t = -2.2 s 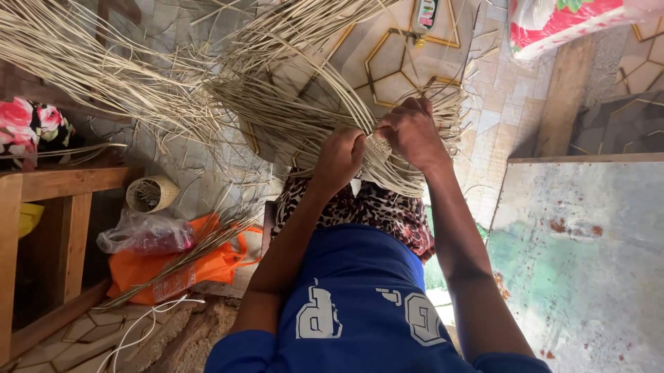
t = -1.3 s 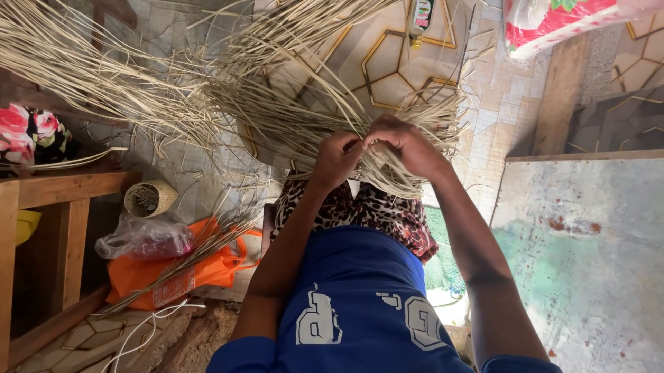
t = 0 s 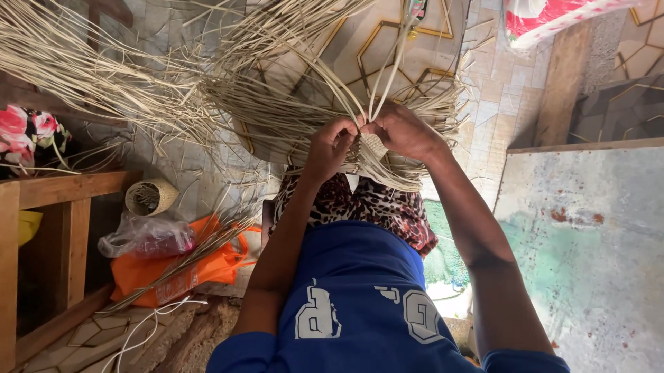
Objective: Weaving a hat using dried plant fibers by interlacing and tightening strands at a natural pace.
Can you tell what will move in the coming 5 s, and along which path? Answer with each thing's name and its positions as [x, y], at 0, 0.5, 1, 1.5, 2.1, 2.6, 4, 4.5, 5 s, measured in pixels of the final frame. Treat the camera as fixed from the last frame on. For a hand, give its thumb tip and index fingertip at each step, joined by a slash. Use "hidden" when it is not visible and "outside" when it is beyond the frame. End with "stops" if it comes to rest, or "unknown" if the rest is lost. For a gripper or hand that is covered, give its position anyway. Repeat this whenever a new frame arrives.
left hand: [354, 134]/[357, 132] [366, 138]/[364, 138] [363, 141]/[369, 142] [358, 136]/[364, 135] [356, 134]/[362, 144] [367, 135]/[369, 144] [366, 133]/[360, 144] [375, 141]/[373, 130] outside
right hand: [367, 132]/[368, 133] [363, 131]/[374, 130] [360, 137]/[365, 129] [375, 134]/[368, 133] [368, 139]/[369, 140] [368, 133]/[372, 127] [513, 156]/[553, 151] [362, 176]/[399, 142] [362, 175]/[392, 144]

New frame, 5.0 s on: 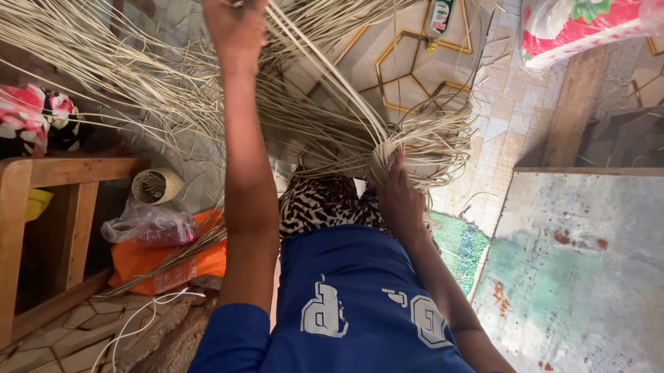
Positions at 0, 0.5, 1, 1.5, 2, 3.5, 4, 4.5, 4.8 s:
partly woven straw hat: [385, 157] [387, 156] [394, 148] [394, 150] [393, 147] [382, 134] [400, 142] stops
single dried fiber strand: hidden hidden hidden hidden hidden [310, 60] [317, 116] [306, 119] [284, 148]
left hand: outside [315, 16]/[317, 5] [297, 15]/[300, 15] outside outside [245, 40]/[256, 28] [306, 116]/[307, 102] [280, 128]/[279, 101] [102, 216]/[164, 206]
right hand: [372, 179]/[404, 151] [368, 182]/[390, 148] [380, 175]/[398, 143] [382, 174]/[396, 144] [384, 173]/[398, 144] [354, 145]/[367, 106] [330, 117]/[323, 108] [322, 118]/[314, 110] [395, 96]/[392, 96]

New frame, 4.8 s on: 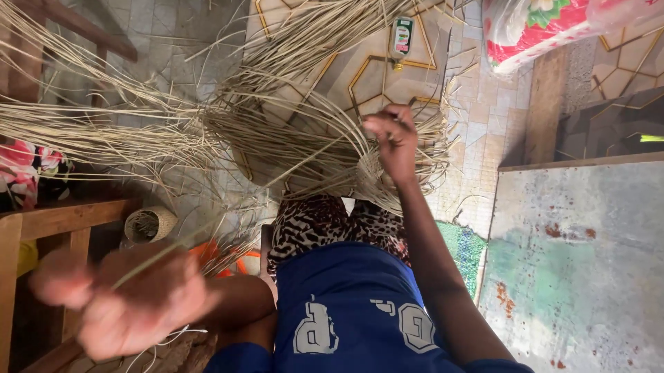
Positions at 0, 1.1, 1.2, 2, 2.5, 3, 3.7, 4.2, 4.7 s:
single dried fiber strand: [265, 188] [381, 171] [384, 173] [379, 179] [370, 180] [377, 172] [377, 177] [371, 173] [374, 168]
left hand: [91, 280]/[150, 263] [381, 146]/[392, 156] [377, 144]/[388, 155] [382, 132]/[391, 141] [375, 132]/[384, 139] [373, 106]/[383, 114] [370, 103]/[379, 112] [363, 98]/[371, 108] [359, 61]/[372, 70]
right hand: [369, 124]/[366, 125] [392, 183]/[381, 202] [389, 199]/[381, 202] [366, 252]/[359, 252] [358, 285]/[357, 277] [390, 294]/[382, 285] [405, 329]/[388, 313] [405, 328]/[396, 322] [403, 345]/[397, 334]

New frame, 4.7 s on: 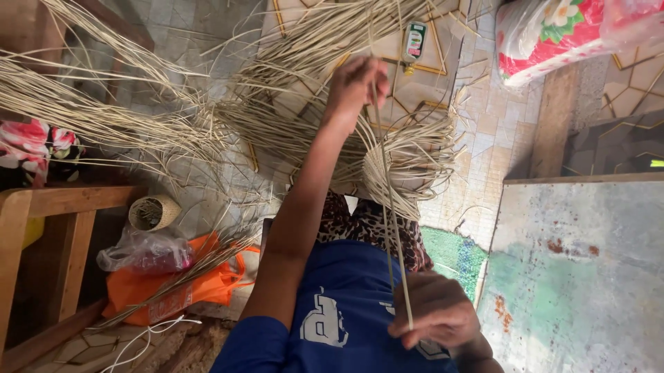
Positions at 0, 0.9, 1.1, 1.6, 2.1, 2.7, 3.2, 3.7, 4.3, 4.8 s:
left hand: [375, 60]/[387, 69] [371, 67]/[383, 48] [376, 142]/[382, 140] [362, 145]/[361, 150] [361, 157]/[359, 157] [361, 157]/[364, 160] [361, 163]/[363, 163] [362, 160]/[365, 158] stops
right hand: [403, 343]/[397, 331] [395, 162]/[394, 154] [383, 152]/[386, 142] [373, 143]/[372, 122] [372, 153]/[364, 129] [367, 157]/[361, 152] [370, 91]/[360, 87] [373, 152]/[371, 149] [364, 146]/[371, 147] [368, 157]/[371, 159]

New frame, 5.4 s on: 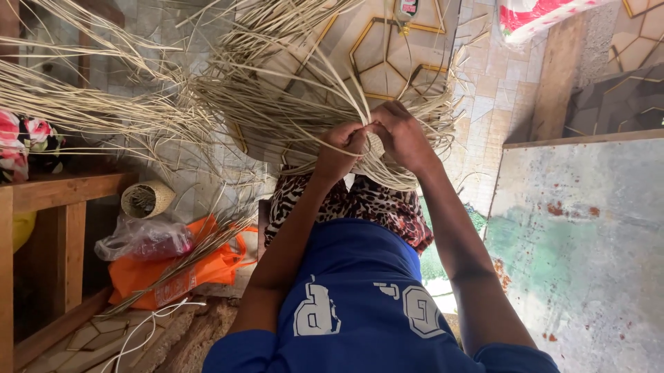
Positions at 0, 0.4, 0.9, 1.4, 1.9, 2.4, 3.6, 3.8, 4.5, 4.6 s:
left hand: [366, 131]/[367, 132] [367, 130]/[365, 134] [356, 126]/[357, 137] [360, 128]/[359, 131] [285, 25]/[282, 28] [300, 17]/outside [291, 7]/outside [295, 2]/outside outside outside
right hand: [367, 126]/[370, 124] [372, 125]/[368, 122] [394, 156]/[402, 151] [382, 151]/[397, 119] [356, 156]/[360, 131] stops

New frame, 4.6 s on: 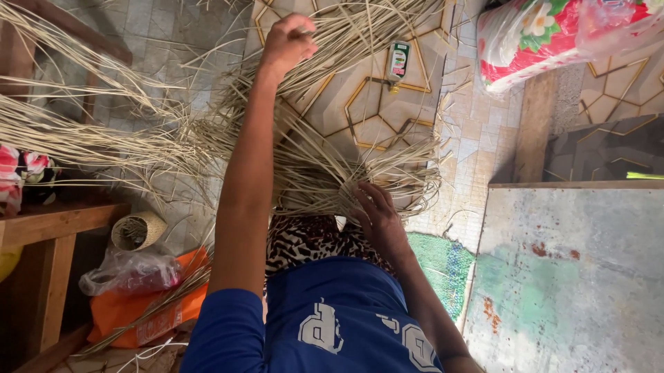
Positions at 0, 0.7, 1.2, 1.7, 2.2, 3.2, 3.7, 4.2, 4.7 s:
single dried fiber strand: [317, 33] [332, 152] [285, 190] [275, 207] [351, 121] [389, 158] [391, 169] [386, 171] [383, 140]
single dried fiber strand: hidden hidden hidden hidden hidden hidden hidden [361, 28] [350, 66]
left hand: [309, 47]/[316, 29] [318, 139]/[318, 140] [257, 211]/[263, 198] outside [306, 91]/[306, 111] [327, 77]/[335, 75] [338, 73]/[340, 74] [344, 50]/[353, 40] [342, 82]/[334, 92]
right hand: [353, 212]/[352, 191] [350, 177]/[352, 164] [319, 183]/[319, 180] [377, 172]/[376, 171] [363, 153]/[358, 156] [386, 172]/[388, 157] [390, 182]/[389, 169] [388, 182]/[387, 170] [378, 152]/[380, 138]

